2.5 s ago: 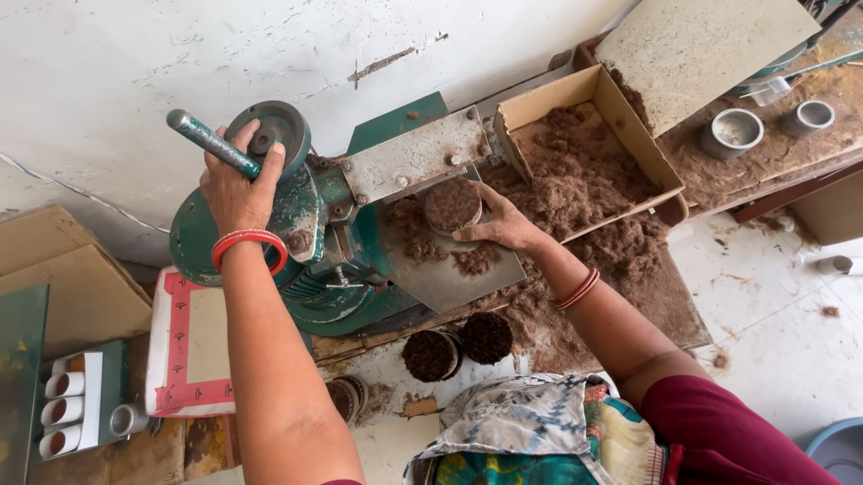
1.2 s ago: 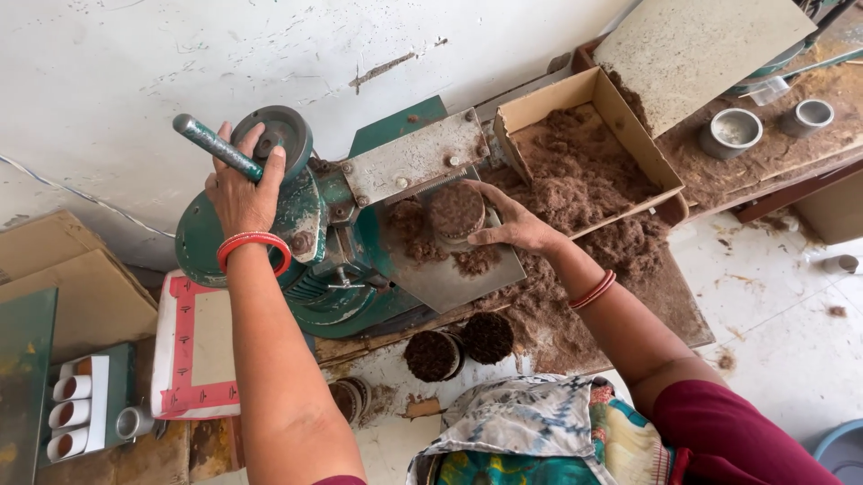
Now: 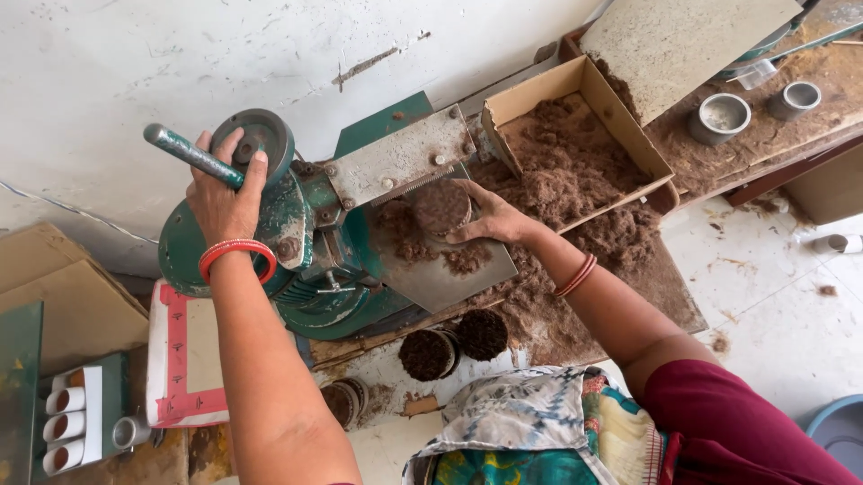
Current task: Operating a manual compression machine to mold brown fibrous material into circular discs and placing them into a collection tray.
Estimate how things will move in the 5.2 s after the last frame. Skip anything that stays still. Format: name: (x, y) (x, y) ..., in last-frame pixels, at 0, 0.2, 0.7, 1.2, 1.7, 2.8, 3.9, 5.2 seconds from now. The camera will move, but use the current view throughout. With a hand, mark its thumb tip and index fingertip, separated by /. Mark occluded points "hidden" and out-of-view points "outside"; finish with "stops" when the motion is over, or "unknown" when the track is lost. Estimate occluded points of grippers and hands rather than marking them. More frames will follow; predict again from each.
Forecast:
round metal mold filled with brown fiber: (441, 207) (440, 214) (434, 198) (433, 190) (444, 209) (444, 220) (435, 193) (433, 193)
right hand: (453, 236)/(455, 175) (459, 250)/(451, 186) (439, 221)/(450, 167) (439, 211)/(443, 164) (451, 241)/(460, 180) (462, 248)/(458, 188) (441, 213)/(443, 167) (437, 207)/(438, 167)

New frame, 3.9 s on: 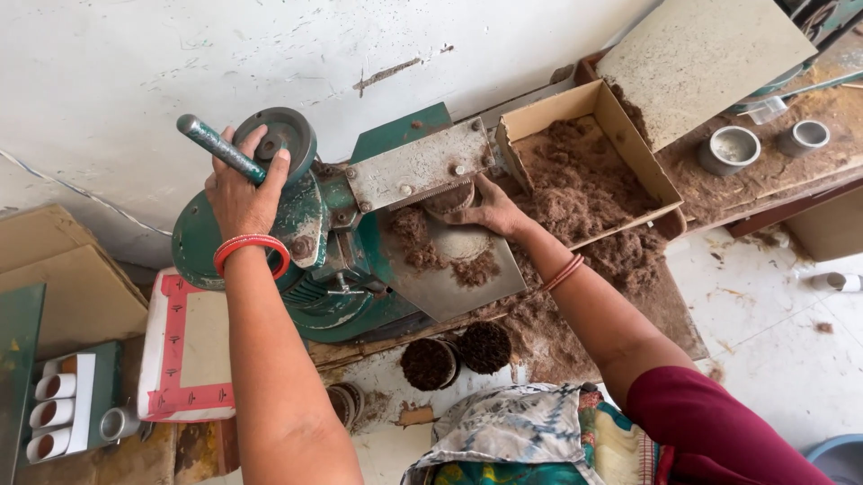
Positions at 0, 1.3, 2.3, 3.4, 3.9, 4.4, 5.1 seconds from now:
round metal mold filled with brown fiber: (448, 199) (446, 199) (444, 204) (446, 209) (446, 200) (455, 220) (453, 220)
right hand: (453, 219)/(457, 175) (449, 213)/(452, 174) (447, 220)/(455, 177) (455, 233)/(472, 180) (446, 210)/(449, 177) (462, 259)/(463, 194) (443, 203)/(447, 174)

